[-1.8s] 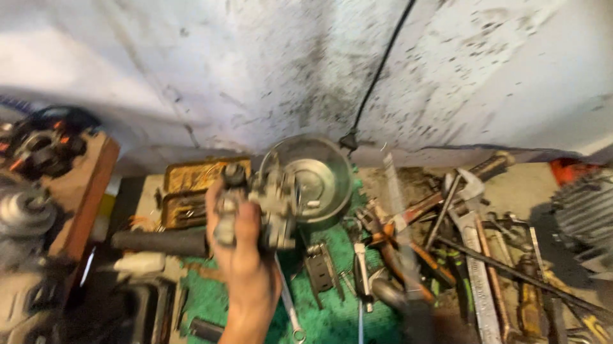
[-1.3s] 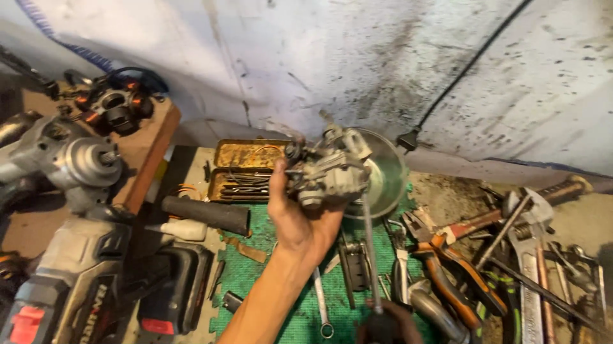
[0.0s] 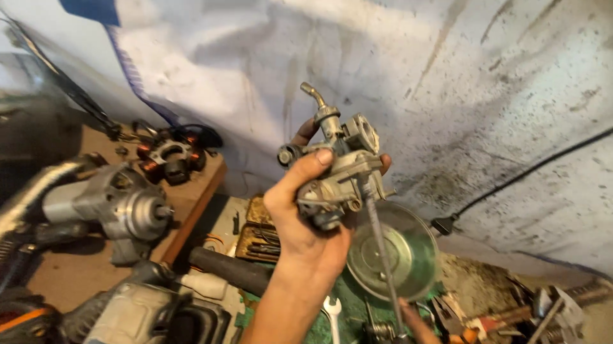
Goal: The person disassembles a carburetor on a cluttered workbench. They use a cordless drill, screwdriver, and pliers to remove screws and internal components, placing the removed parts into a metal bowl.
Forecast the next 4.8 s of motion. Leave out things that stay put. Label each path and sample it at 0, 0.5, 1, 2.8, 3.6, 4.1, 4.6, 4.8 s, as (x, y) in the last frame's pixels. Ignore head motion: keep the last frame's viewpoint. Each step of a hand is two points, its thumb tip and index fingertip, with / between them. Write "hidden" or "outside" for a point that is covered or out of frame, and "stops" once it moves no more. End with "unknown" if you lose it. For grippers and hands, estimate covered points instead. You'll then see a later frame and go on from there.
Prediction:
grey metal carburetor: (337, 170) (353, 227) (317, 229) (324, 231) (328, 229) (311, 229) (350, 204) (385, 196)
long black-handled screwdriver: (393, 296) (383, 306) (356, 332) hidden hidden hidden hidden (412, 317)
left hand: (324, 154)/(338, 123) (334, 223)/(363, 199) (299, 221)/(323, 205) (306, 227)/(342, 208) (320, 227)/(343, 218) (300, 227)/(323, 213) (353, 208)/(343, 175) (379, 196)/(378, 159)

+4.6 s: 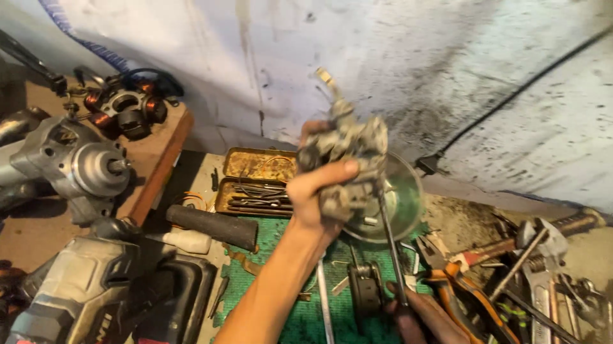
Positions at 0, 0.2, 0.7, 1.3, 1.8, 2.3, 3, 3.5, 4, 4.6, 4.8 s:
grey metal carburetor: (348, 162) (389, 151) (377, 147) (375, 153) (373, 144) (387, 154) (381, 153) (389, 155) (395, 155) (405, 158) (405, 157)
long black-handled screwdriver: hidden (414, 277) (399, 269) (397, 267) (394, 261) (398, 266) (397, 267) (401, 268) (399, 268) (461, 240) (461, 239)
left hand: (351, 166)/(339, 129) (381, 151)/(380, 107) (368, 150)/(398, 140) (364, 158)/(380, 111) (369, 156)/(381, 116) (376, 161)/(383, 120) (368, 162)/(383, 119) (375, 161)/(383, 118) (387, 162)/(387, 117) (404, 168)/(392, 123) (409, 168)/(394, 123)

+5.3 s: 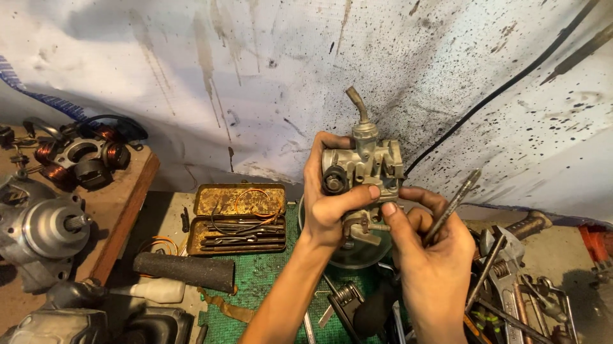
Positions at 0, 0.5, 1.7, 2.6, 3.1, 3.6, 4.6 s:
grey metal carburetor: (364, 180) (364, 179) (361, 182) (361, 183) (356, 183) (333, 168) (404, 188)
long black-handled screwdriver: (418, 250) (415, 249) (420, 251) (411, 250) (423, 252) (426, 255) (436, 251)
small metal screw: hidden hidden (377, 209) (382, 204) (379, 208) (389, 205) hidden
left hand: (372, 190)/(349, 147) (371, 190)/(348, 147) (370, 191)/(348, 149) (368, 195)/(345, 151) (365, 195)/(345, 149) (331, 172)/(333, 142) (380, 204)/(384, 132)
right hand: (390, 211)/(399, 203) (390, 212)/(399, 206) (385, 214)/(392, 216) (384, 209)/(385, 205) (383, 218)/(389, 214) (386, 219)/(389, 212) (402, 225)/(433, 196)

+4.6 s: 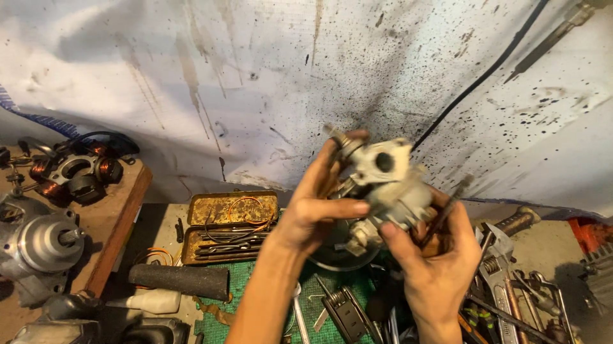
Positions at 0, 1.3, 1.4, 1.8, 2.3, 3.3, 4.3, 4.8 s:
grey metal carburetor: (385, 189) (312, 171) (292, 164) (294, 161) (295, 158) (293, 164) (288, 163) (288, 169)
long black-handled screwdriver: (420, 248) (384, 264) (371, 261) (361, 263) (367, 262) (368, 268) (360, 265) (354, 268)
left hand: (360, 205)/(364, 136) (280, 158)/(317, 129) (261, 153)/(295, 125) (269, 150)/(277, 121) (278, 156)/(274, 115) (276, 172)/(277, 111) (275, 173)/(265, 113) (258, 181)/(259, 110)
right hand: (386, 224)/(415, 195) (377, 254)/(375, 234) (370, 266)/(374, 238) (357, 282)/(360, 239) (367, 278)/(375, 243) (377, 308)/(374, 289) (358, 276)/(360, 272) (357, 268)/(352, 268)

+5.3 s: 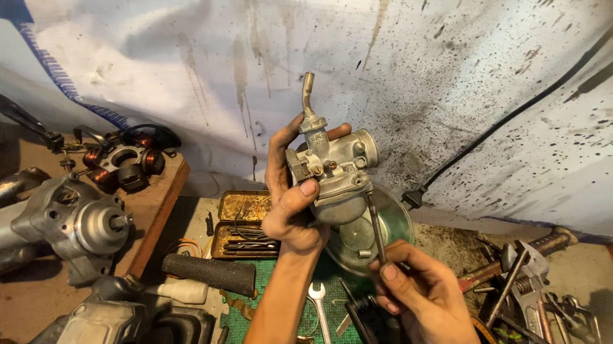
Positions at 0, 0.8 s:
grey metal carburetor: (333, 172) (307, 162)
long black-handled screwdriver: (386, 275) (415, 300)
left hand: (310, 188)/(304, 114) (259, 147)/(293, 122)
right hand: (387, 268)/(376, 269) (403, 285)/(415, 282)

